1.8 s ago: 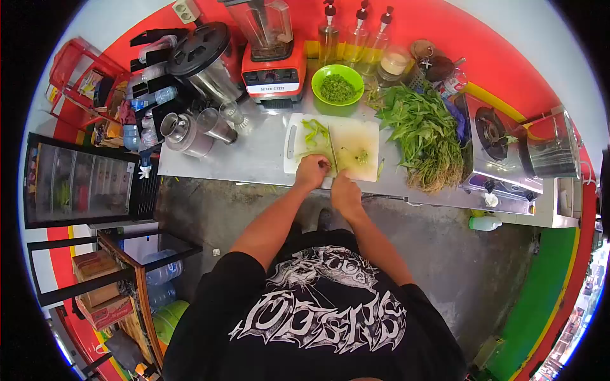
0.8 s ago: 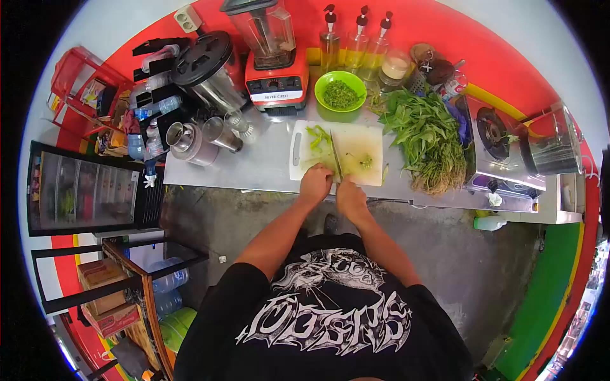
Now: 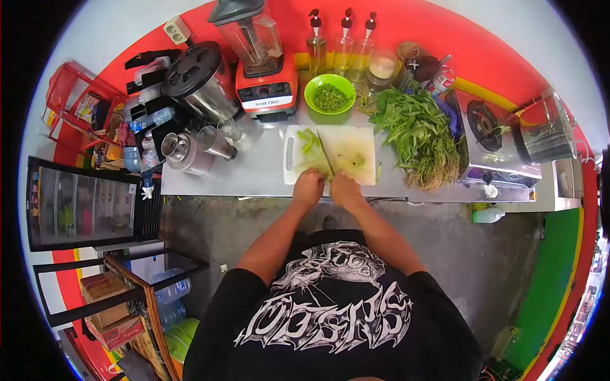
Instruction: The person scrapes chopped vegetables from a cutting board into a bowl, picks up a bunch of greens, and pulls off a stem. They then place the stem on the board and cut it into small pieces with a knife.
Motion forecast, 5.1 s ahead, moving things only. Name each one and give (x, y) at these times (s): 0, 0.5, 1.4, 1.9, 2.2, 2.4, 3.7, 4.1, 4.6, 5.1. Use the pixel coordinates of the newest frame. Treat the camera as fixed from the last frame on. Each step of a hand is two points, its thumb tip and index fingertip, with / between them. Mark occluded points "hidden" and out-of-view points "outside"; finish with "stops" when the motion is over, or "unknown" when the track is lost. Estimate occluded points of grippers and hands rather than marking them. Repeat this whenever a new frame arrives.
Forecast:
kitchen knife: (327, 159) (334, 162) (345, 159) (343, 160) (341, 157) (340, 162) (337, 162) (335, 164) (333, 161) (333, 159)
left hand: (321, 179)/(325, 175) (325, 174)/(327, 173) (335, 171)/(336, 167) (335, 169)/(336, 166) (335, 170)/(336, 166) (334, 169)/(335, 166) (332, 169)/(332, 166) stops

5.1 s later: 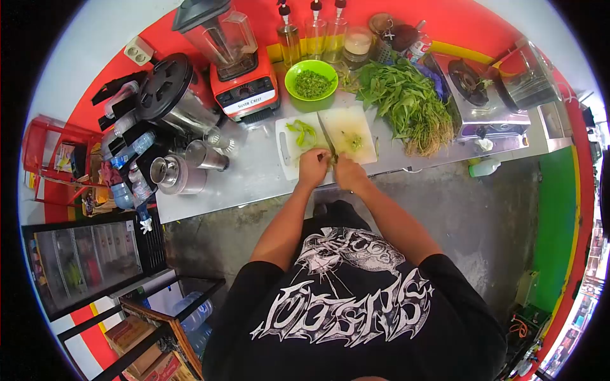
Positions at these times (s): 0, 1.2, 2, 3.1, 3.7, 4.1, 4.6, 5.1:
kitchen knife: (330, 144) (341, 157) (353, 149) (336, 147) (333, 146) (331, 144) stops
bunch of green stalks: (300, 134) (294, 132) (324, 148) (326, 153) (328, 154) (327, 155) stops
left hand: (329, 153)/(328, 151) (294, 138)/(294, 141) (331, 161)/(333, 148) (329, 161)/(332, 155) (328, 156)/(329, 152) (328, 159)/(327, 154) stops
right hand: (339, 166)/(345, 160) (354, 176)/(360, 173) (363, 170)/(369, 166) (341, 172)/(350, 168) (339, 170)/(348, 168) (338, 173)/(344, 168) (334, 171)/(342, 164) (336, 177)/(341, 167)

